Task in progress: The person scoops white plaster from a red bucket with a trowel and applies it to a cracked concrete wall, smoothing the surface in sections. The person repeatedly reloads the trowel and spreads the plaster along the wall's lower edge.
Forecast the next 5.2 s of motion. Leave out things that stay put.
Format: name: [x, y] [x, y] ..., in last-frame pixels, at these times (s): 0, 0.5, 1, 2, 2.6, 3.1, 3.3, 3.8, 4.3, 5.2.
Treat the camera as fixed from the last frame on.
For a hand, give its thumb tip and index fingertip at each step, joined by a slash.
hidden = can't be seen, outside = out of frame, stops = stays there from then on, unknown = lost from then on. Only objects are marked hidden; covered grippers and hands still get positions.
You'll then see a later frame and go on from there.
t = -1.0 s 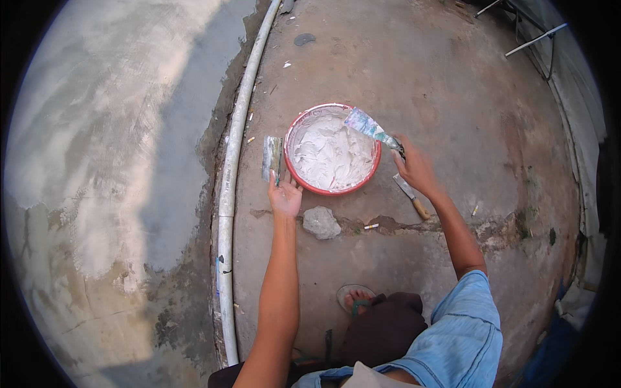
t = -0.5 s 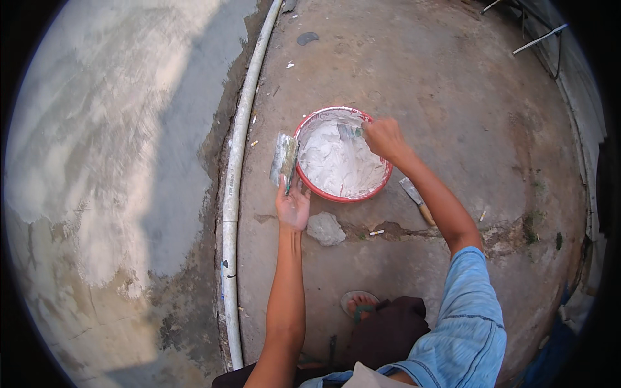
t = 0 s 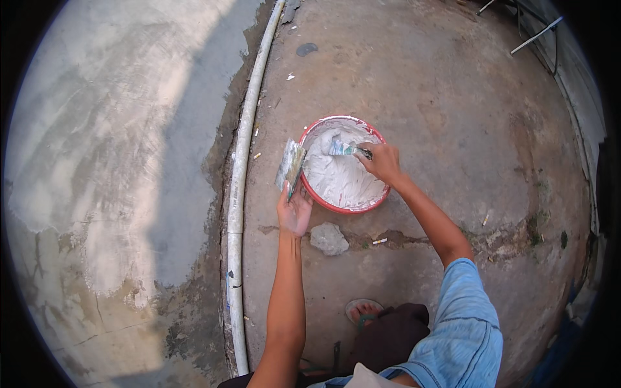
wide rectangular metal scraper: [290, 168] [286, 170] [271, 199] [286, 210] [290, 194] [310, 185] [318, 186] [321, 181] [322, 180] [304, 177]
blue-stained putty knife with dark handle: [348, 149] [351, 156] [355, 173] [336, 165] [370, 148] [368, 152] [369, 166] [368, 172] [369, 172] [371, 184]
left hand: [284, 181]/[298, 167] [282, 184]/[298, 170] [268, 209]/[275, 197] [283, 220]/[293, 208] [274, 202]/[276, 196] [290, 183]/[296, 175] [298, 178]/[305, 170] [301, 173]/[312, 167] [303, 172]/[315, 166] [288, 187]/[290, 177]
right hand: [357, 156]/[359, 147] [363, 165]/[365, 153] [373, 176]/[372, 170] [346, 171]/[352, 162] [384, 162]/[388, 154] [384, 166]/[386, 154] [386, 177]/[386, 164] [393, 185]/[391, 173] [395, 186]/[385, 175] [384, 196]/[385, 186]

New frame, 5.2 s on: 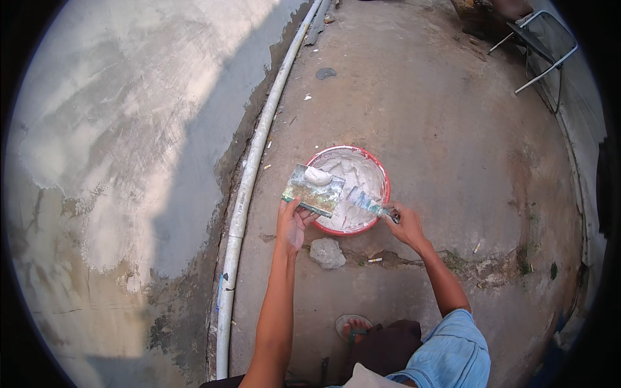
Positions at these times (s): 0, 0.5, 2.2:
wide rectangular metal scraper: [313, 190] [301, 193] [30, 185]
blue-stained putty knife with dark handle: [373, 206] [387, 190] hidden
left hand: [298, 197]/[300, 189] [296, 211]/[298, 197] unknown
right hand: [385, 217]/[386, 208] [404, 207]/[404, 194] [21, 177]/[38, 164]

